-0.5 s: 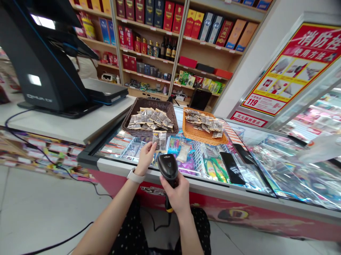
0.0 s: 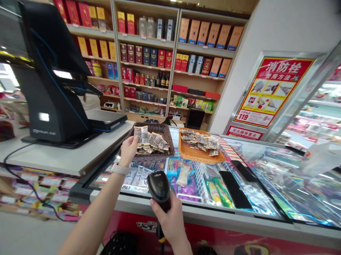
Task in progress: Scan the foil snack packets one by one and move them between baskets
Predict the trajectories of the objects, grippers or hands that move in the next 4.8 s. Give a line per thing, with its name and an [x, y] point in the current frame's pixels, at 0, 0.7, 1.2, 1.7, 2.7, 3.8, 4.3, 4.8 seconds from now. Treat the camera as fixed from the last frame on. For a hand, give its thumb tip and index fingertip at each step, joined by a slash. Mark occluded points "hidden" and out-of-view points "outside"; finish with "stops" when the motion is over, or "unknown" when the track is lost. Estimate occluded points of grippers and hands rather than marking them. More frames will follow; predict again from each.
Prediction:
black handheld barcode scanner: [160, 196] [183, 197] [223, 204] [224, 206] [178, 194] [171, 190] [167, 192] [200, 190]
foil snack packet: hidden hidden hidden hidden [167, 159] [143, 133] [138, 136] hidden
left hand: [138, 136]/[138, 144] [158, 141]/[157, 140] [201, 144]/[198, 144] [205, 139]/[202, 142] [164, 164]/[161, 160] [140, 139]/[138, 134] [135, 139]/[135, 137] [177, 137]/[178, 133]
right hand: [152, 199]/[153, 196] [176, 197]/[174, 196] [218, 201]/[212, 205] [220, 203]/[215, 206] [171, 197]/[171, 197] [164, 192]/[164, 190] [160, 196]/[160, 194] [195, 190]/[192, 189]

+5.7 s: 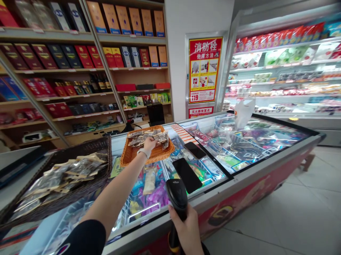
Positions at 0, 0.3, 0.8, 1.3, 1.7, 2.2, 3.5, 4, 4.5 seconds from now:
black handheld barcode scanner: [178, 203] [170, 205] [112, 236] [91, 248] [89, 249] [88, 248] [167, 196] [178, 196] [173, 199]
foil snack packet: hidden [143, 143] [87, 190] [85, 193] [84, 195] [77, 195] hidden hidden hidden
right hand: [169, 204]/[169, 204] [161, 209]/[162, 210] [95, 251]/[104, 241] outside/[85, 253] outside/[83, 250] outside/[81, 252] [159, 197]/[161, 199] [169, 198]/[171, 201] [164, 201]/[166, 202]

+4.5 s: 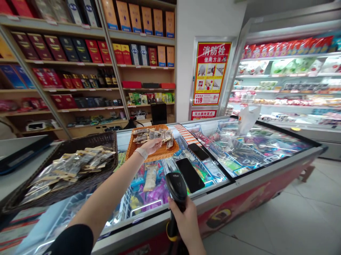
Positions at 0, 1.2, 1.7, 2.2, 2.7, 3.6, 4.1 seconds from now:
black handheld barcode scanner: [177, 196] [110, 229] [109, 227] [89, 238] [127, 211] [177, 197] [164, 200]
foil snack packet: [164, 137] [105, 182] [94, 180] [54, 167] hidden hidden hidden
foil snack packet: hidden hidden hidden hidden hidden [156, 140] [149, 137]
left hand: [162, 135]/[161, 137] [100, 198]/[102, 193] [87, 195]/[91, 190] [43, 175]/[49, 169] [68, 164]/[73, 158] [159, 142]/[157, 142] [148, 140]/[148, 138]
right hand: [169, 197]/[170, 198] [95, 239]/[105, 228] [92, 237]/[103, 226] [68, 253]/[81, 241] [112, 220]/[120, 211] [170, 198]/[170, 197] [154, 204]/[156, 204]

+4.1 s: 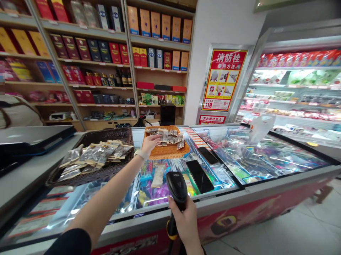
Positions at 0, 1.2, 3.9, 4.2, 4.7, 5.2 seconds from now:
black handheld barcode scanner: [177, 194] [120, 220] [188, 198] [169, 200] [141, 215] [132, 219]
foil snack packet: [163, 135] [117, 179] hidden hidden hidden hidden
foil snack packet: hidden hidden [177, 135] [145, 149] [126, 175] [126, 176]
left hand: [163, 138]/[162, 137] [110, 187]/[114, 182] [179, 140]/[175, 137] [154, 157]/[149, 150] [124, 177]/[126, 176] [122, 179]/[126, 178]
right hand: [169, 196]/[170, 197] [106, 226]/[114, 219] [182, 199]/[180, 200] [161, 203]/[161, 203] [129, 220]/[136, 215] [121, 225]/[127, 219]

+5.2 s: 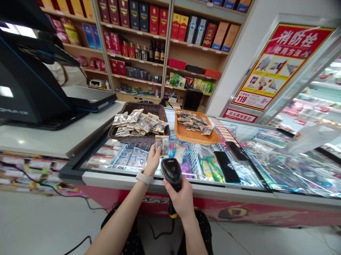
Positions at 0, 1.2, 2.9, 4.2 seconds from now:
black handheld barcode scanner: [173, 178] [169, 176] [213, 180] [171, 176]
foil snack packet: [162, 145] [128, 115] hidden hidden
foil snack packet: [207, 130] [207, 130] [213, 127] [157, 142]
left hand: [160, 146]/[161, 146] [122, 113]/[122, 115] [213, 125]/[209, 125] [156, 145]/[155, 142]
right hand: [165, 179]/[167, 177] [162, 179]/[163, 177] [209, 180]/[205, 179] [163, 176]/[165, 175]

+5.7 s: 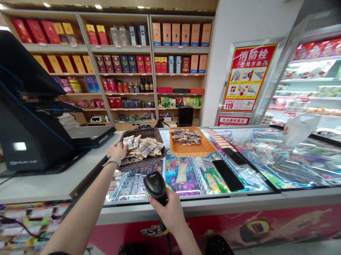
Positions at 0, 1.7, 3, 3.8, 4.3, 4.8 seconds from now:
black handheld barcode scanner: [157, 194] [217, 184] [174, 197] [183, 195] [188, 191] [205, 187]
foil snack packet: hidden [198, 135] [161, 164] [143, 139] hidden hidden
left hand: [128, 144]/[123, 145] [199, 133]/[197, 135] [159, 170]/[158, 168] [143, 142]/[140, 141] [150, 138]/[148, 137] [178, 139]/[178, 135]
right hand: [149, 197]/[151, 194] [212, 183]/[209, 185] [167, 198]/[170, 197] [175, 195]/[177, 194] [180, 191]/[181, 190] [198, 186]/[198, 188]

